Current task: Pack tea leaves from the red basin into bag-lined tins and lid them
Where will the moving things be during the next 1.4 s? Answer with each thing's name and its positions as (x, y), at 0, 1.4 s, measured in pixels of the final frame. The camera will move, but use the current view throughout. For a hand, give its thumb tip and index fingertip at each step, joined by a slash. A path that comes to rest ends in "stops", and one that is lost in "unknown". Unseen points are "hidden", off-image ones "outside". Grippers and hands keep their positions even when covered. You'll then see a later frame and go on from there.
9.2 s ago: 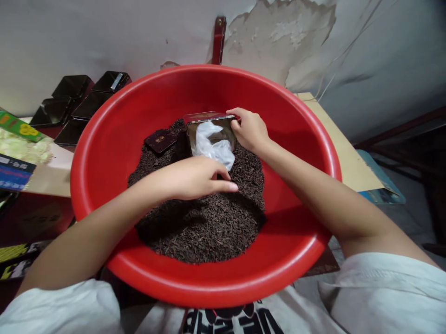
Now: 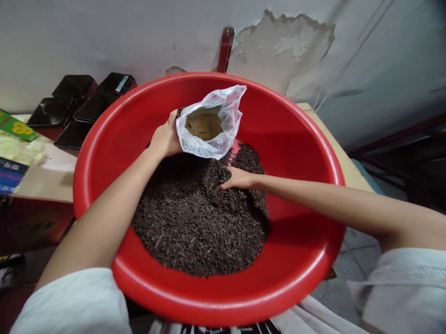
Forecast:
dark red square tea tin: (197, 130) (195, 139)
right hand: (218, 187)/(217, 178) (188, 141)/(194, 129)

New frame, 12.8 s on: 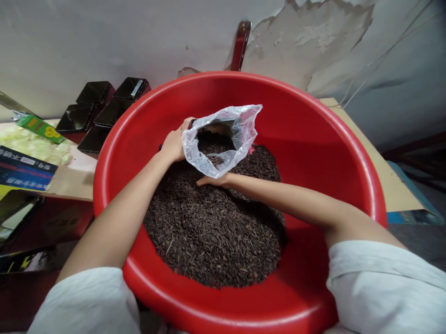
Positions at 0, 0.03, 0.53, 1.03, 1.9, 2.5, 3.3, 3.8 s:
dark red square tea tin: (209, 141) (209, 141) (213, 146) (209, 146) (215, 148) (210, 141) (212, 145) (208, 144)
translucent plastic bag: (220, 139) (220, 139) (224, 151) (220, 158) (228, 155) (215, 142) (221, 148) (214, 144)
handful of dark tea leaves: hidden hidden (226, 204) (221, 134) hidden hidden hidden hidden
handful of dark tea leaves: hidden hidden hidden hidden hidden hidden (229, 197) (214, 145)
left hand: (197, 141)/(197, 121) (196, 141)/(197, 121) (198, 145)/(201, 124) (203, 153)/(201, 124) (202, 148)/(205, 124) (196, 141)/(198, 123) (200, 145)/(201, 125) (202, 144)/(199, 124)
right hand: (192, 185)/(189, 172) (193, 187)/(190, 173) (220, 228)/(216, 214) (205, 152)/(207, 144) (192, 247)/(164, 191) (196, 234)/(178, 195) (221, 222)/(212, 209) (208, 154)/(204, 136)

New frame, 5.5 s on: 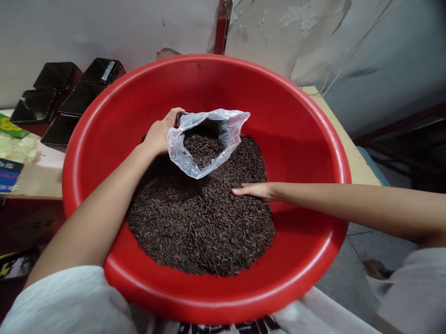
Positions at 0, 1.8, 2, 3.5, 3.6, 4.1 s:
dark red square tea tin: (197, 137) (198, 120) (199, 123) (206, 140) stops
translucent plastic bag: (206, 141) (190, 76) (183, 68) (220, 144) (219, 145) (210, 136)
left hand: (183, 133)/(183, 114) (188, 138)/(171, 106) (192, 138)/(171, 109) (190, 150)/(194, 121) (190, 150)/(194, 121) (193, 147)/(193, 121)

